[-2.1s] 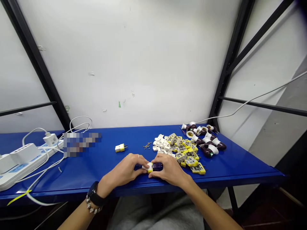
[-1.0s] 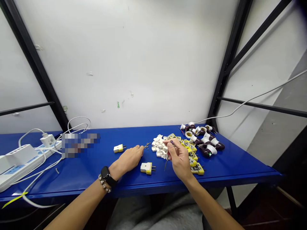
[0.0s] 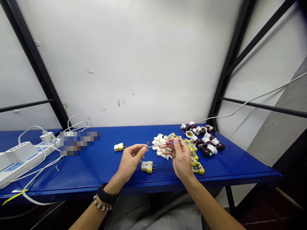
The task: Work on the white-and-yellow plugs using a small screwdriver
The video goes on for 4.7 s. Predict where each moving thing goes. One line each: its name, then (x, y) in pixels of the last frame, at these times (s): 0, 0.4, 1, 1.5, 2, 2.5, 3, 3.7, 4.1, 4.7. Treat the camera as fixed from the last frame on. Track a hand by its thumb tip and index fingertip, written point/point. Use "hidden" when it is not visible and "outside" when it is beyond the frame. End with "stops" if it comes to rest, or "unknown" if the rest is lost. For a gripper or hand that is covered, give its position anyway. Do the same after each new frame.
small red-handled screwdriver: (164, 144) (164, 146) (159, 145) (150, 145) (147, 147) (145, 147) stops
left hand: (148, 147)/(149, 146) (147, 147)/(148, 147) (150, 161)/(152, 158) (149, 158)/(151, 160) (148, 159)/(148, 163) (145, 159)/(148, 163) (143, 160)/(148, 165) stops
right hand: (174, 138)/(169, 141) (174, 138)/(169, 142) (156, 141)/(155, 147) (143, 144)/(148, 151) (141, 149)/(145, 148) (142, 147)/(142, 143) (142, 148)/(141, 147) (143, 146)/(141, 147) (142, 147)/(142, 147) (141, 147)/(140, 145)

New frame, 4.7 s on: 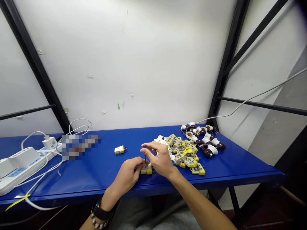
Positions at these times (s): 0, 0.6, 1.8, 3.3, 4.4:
white-and-yellow plug: (146, 169) (147, 168) (113, 154) stops
yellow plug body: hidden hidden (179, 162) (151, 168) (151, 166)
left hand: (143, 162)/(147, 168) (144, 163)/(149, 166) (115, 155)/(115, 150) (146, 166)/(153, 167) (147, 152)/(150, 149)
right hand: (141, 149)/(140, 147) (142, 148)/(143, 148) (177, 157)/(185, 154) (154, 171)/(156, 165) (152, 172)/(156, 164)

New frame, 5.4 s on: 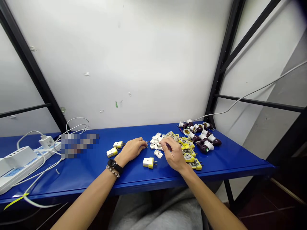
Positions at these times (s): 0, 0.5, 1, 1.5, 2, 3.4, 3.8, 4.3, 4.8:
small red-handled screwdriver: (168, 146) (168, 152) (169, 147) (168, 144) (164, 141) (164, 142) (156, 141) (150, 144) (147, 143)
small metal screw: hidden hidden hidden hidden (149, 142) (152, 148) hidden hidden hidden
left hand: (144, 146)/(147, 147) (144, 147)/(145, 148) (146, 146)/(145, 148) (142, 146)/(145, 149) (148, 142)/(149, 144) (151, 150)/(151, 150) (152, 161)/(151, 157) (150, 163)/(149, 160) (151, 157)/(150, 159)
right hand: (162, 142)/(160, 147) (171, 140)/(164, 142) (175, 136)/(167, 140) (176, 134)/(169, 138) (172, 133)/(166, 138) (168, 132)/(165, 140) (150, 133)/(153, 142) (144, 137)/(146, 144) (146, 137)/(143, 139)

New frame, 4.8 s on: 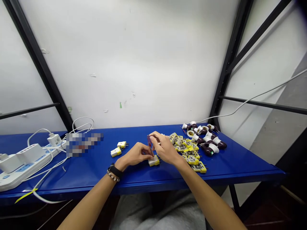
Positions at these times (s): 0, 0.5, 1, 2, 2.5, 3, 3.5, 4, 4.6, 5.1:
small red-handled screwdriver: (150, 144) (152, 145) (153, 143) (153, 144) (153, 144) (176, 131) hidden hidden hidden hidden
yellow plug body: (154, 162) (154, 161) (154, 162) (154, 162) (154, 163) (155, 162) (140, 159) (125, 156) stops
white plug cover: (152, 162) (152, 161) (152, 161) (152, 161) (152, 162) (153, 161) (138, 158) (123, 155) stops
yellow plug body: hidden hidden hidden hidden hidden hidden (189, 149) (190, 149) (159, 166) (158, 163)
white plug cover: (162, 155) (162, 155) (162, 155) (162, 155) (162, 155) (162, 155) (162, 155) (156, 161) (148, 155) (154, 163)
left hand: (154, 158)/(153, 160) (156, 154)/(155, 157) (154, 154)/(156, 158) (153, 155)/(154, 160) (153, 155)/(154, 160) (153, 164)/(154, 162) (139, 158)/(145, 156) (157, 161)/(160, 161) (148, 158)/(151, 155) (152, 165)/(154, 162)
right hand: (150, 138)/(147, 140) (150, 141)/(152, 139) (152, 141)/(149, 136) (150, 141)/(149, 137) (150, 141)/(150, 137) (171, 131)/(170, 126) (191, 150)/(192, 147) (192, 151)/(189, 146) (160, 160)/(160, 159) (158, 170)/(157, 154)

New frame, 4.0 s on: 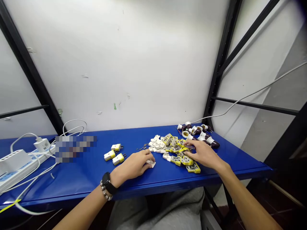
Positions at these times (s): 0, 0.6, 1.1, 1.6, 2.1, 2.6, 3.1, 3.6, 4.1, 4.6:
yellow plug body: (184, 149) (154, 168) stops
white plug cover: (151, 164) (143, 158) (148, 165) (151, 164) stops
left hand: (152, 164)/(155, 163) (143, 160)/(147, 158) (147, 167)/(149, 165) (151, 168)/(152, 165) (149, 163)/(152, 157) (137, 149)/(139, 149) (137, 150)/(141, 151) (151, 148)/(155, 142) (152, 145)/(149, 141) (153, 148)/(151, 144)
right hand: (187, 151)/(184, 147) (155, 162)/(155, 161) (153, 173)/(152, 156) (152, 173)/(153, 158) (151, 174)/(154, 159) (161, 159)/(156, 157) (167, 157)/(161, 150) (173, 145)/(170, 146) (175, 144)/(171, 144) (176, 145)/(172, 146)

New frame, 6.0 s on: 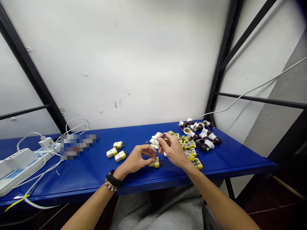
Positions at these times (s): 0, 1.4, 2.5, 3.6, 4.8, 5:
small red-handled screwdriver: (163, 142) (151, 143) (152, 145) hidden hidden hidden
yellow plug body: (155, 163) (154, 163) (154, 164) (127, 157) hidden hidden
white plug cover: (153, 162) (151, 162) (151, 162) (125, 157) hidden hidden
yellow plug body: hidden hidden hidden (190, 160) (162, 162) (151, 163)
white plug cover: (167, 154) (167, 154) (167, 154) (167, 154) (147, 154) (147, 156)
left hand: (157, 160)/(157, 154) (155, 155)/(153, 158) (152, 156)/(153, 162) (152, 164)/(158, 153) (146, 157)/(147, 154) (146, 159)/(147, 155)
right hand: (157, 137)/(158, 142) (147, 142)/(149, 141) (149, 144)/(147, 140) (187, 161)/(188, 154) (165, 164)/(166, 164) (154, 171)/(153, 159)

